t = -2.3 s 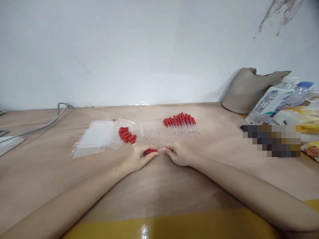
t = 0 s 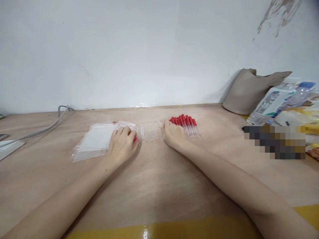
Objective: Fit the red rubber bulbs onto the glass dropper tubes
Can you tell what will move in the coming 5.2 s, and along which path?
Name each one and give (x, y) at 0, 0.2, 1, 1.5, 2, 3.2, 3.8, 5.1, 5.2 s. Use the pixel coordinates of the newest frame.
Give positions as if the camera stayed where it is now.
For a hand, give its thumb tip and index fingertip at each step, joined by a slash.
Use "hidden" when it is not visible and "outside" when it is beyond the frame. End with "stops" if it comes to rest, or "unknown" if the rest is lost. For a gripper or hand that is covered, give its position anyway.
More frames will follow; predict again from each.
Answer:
red rubber bulb: hidden (135, 138) (154, 146) (154, 145) (157, 153) (155, 152) (172, 124) hidden hidden
glass dropper tube: (162, 127) (165, 136) (169, 144) (165, 147) (166, 152) (165, 151) (177, 134) hidden hidden
left hand: (137, 138)/(134, 138) (136, 137)/(131, 140) (155, 147)/(157, 143) (158, 148)/(158, 147) (159, 153)/(162, 155) (160, 154)/(161, 151) (158, 152)/(159, 151) stops
right hand: (163, 128)/(165, 126) (170, 139)/(171, 140) (174, 146)/(170, 145) (169, 150)/(165, 149) (171, 151)/(166, 151) (168, 151)/(168, 153) (178, 130)/(178, 135) (155, 131)/(157, 129) (155, 132)/(157, 129)

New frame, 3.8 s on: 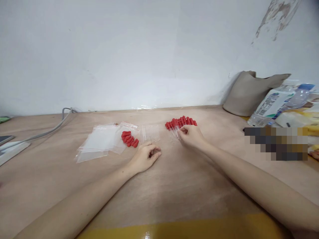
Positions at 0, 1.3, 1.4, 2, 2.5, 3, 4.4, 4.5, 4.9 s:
red rubber bulb: hidden hidden hidden hidden hidden (153, 148) (157, 152) stops
glass dropper tube: hidden hidden hidden (172, 137) (172, 140) (169, 145) (167, 151) stops
left hand: (160, 153)/(161, 152) (160, 154)/(162, 153) (160, 154)/(161, 153) (137, 144)/(138, 143) (139, 148)/(142, 147) (155, 148)/(157, 149) (161, 153)/(162, 154) stops
right hand: (179, 132)/(180, 136) (156, 133)/(158, 130) (156, 134)/(159, 131) (173, 138)/(174, 141) (177, 143)/(177, 143) (175, 148)/(172, 147) (173, 150)/(169, 151) (173, 150)/(169, 151) (172, 151)/(172, 155)

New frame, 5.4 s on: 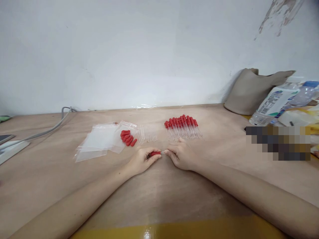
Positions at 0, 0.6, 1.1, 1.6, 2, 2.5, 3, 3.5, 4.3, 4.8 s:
red rubber bulb: (156, 153) (168, 132) (167, 125) (166, 124) (166, 124) hidden hidden hidden hidden hidden
glass dropper tube: (164, 153) (175, 141) (169, 135) (164, 134) (164, 134) hidden hidden hidden hidden hidden
left hand: (160, 156)/(162, 154) (155, 150)/(157, 147) (156, 151)/(157, 150) (156, 151)/(158, 150) (156, 151)/(158, 150) (156, 151)/(158, 151) (156, 151)/(158, 150) (156, 151)/(158, 151) (135, 140)/(134, 141) (147, 150)/(146, 151)
right hand: (166, 150)/(170, 157) (176, 140)/(175, 144) (171, 126)/(174, 131) (168, 126)/(172, 133) (175, 124)/(179, 131) (161, 133)/(162, 130) (175, 126)/(174, 124) (181, 123)/(181, 119) (159, 133)/(159, 131) (169, 134)/(166, 132)

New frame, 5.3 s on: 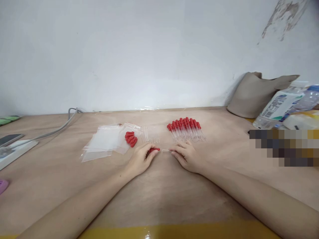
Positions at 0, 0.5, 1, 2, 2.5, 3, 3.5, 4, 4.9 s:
red rubber bulb: (155, 150) (158, 153) (160, 155) (157, 154) (158, 155) (164, 143) (176, 120) hidden hidden
glass dropper tube: (168, 151) (168, 153) (168, 154) (168, 152) (168, 155) (174, 147) (180, 130) hidden hidden
left hand: (157, 151)/(159, 150) (160, 155)/(163, 153) (162, 157)/(164, 157) (161, 156)/(162, 154) (161, 158)/(163, 156) (157, 151)/(159, 143) (158, 152)/(159, 151) (158, 152)/(160, 152) (134, 137)/(130, 139)
right hand: (173, 152)/(169, 151) (173, 154)/(167, 152) (174, 155)/(168, 155) (174, 154)/(170, 154) (171, 155)/(172, 158) (178, 149)/(179, 153) (180, 126)/(180, 131) (168, 133)/(170, 136) (174, 144)/(172, 141)

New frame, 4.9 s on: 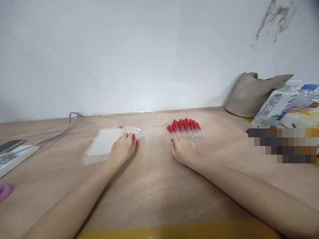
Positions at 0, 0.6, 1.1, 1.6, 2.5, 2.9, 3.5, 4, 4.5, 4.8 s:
red rubber bulb: (134, 137) (159, 154) (158, 150) (160, 151) (162, 156) (160, 154) (161, 157) (161, 158) (177, 124) (179, 122)
glass dropper tube: (170, 139) (179, 149) (176, 145) (170, 152) (171, 156) (171, 153) (170, 156) (170, 157) (184, 135) hidden
left hand: (135, 139)/(131, 141) (160, 157)/(159, 149) (160, 150)/(162, 150) (162, 153)/(163, 153) (164, 158)/(165, 158) (162, 156)/(164, 154) (165, 160)/(166, 158) (165, 160)/(167, 157) (164, 157)/(164, 152) (164, 158)/(165, 155)
right hand: (174, 145)/(172, 142) (182, 151)/(178, 146) (178, 146)/(177, 148) (173, 152)/(173, 154) (176, 157)/(173, 158) (178, 155)/(175, 155) (175, 158)/(172, 158) (173, 158)/(171, 159) (185, 135)/(187, 139) (182, 127)/(183, 131)

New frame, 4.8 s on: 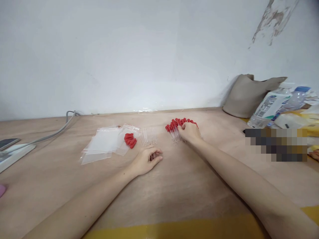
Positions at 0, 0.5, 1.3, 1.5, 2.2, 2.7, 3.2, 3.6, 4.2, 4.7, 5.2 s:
red rubber bulb: hidden hidden hidden hidden hidden (148, 140) (158, 157) (156, 150) (158, 154) (155, 153) (156, 155)
glass dropper tube: hidden hidden hidden hidden (164, 130) (175, 141) (169, 148) (167, 149) (167, 154) stops
clear zip bag: (127, 139) (127, 139) (130, 134) (132, 136) (132, 133) (133, 136) stops
pile of red rubber bulbs: (130, 141) (130, 141) (138, 138) (144, 138) (141, 139) stops
left hand: (162, 157)/(163, 154) (159, 152)/(160, 152) (142, 134)/(143, 134) (148, 134)/(149, 135) (147, 139)/(144, 138) (148, 142)/(148, 143) (161, 159)/(165, 156) (157, 151)/(160, 150) (159, 155)/(162, 156) (159, 154)/(161, 152) (161, 158)/(161, 155)
right hand: (180, 127)/(181, 131) (161, 135)/(162, 136) (162, 135)/(164, 138) (163, 135)/(165, 137) (167, 135)/(170, 135) (180, 144)/(176, 140) (175, 149)/(172, 150) (175, 151)/(169, 150) (173, 152)/(166, 153) (173, 152)/(169, 152) (171, 153)/(169, 156)

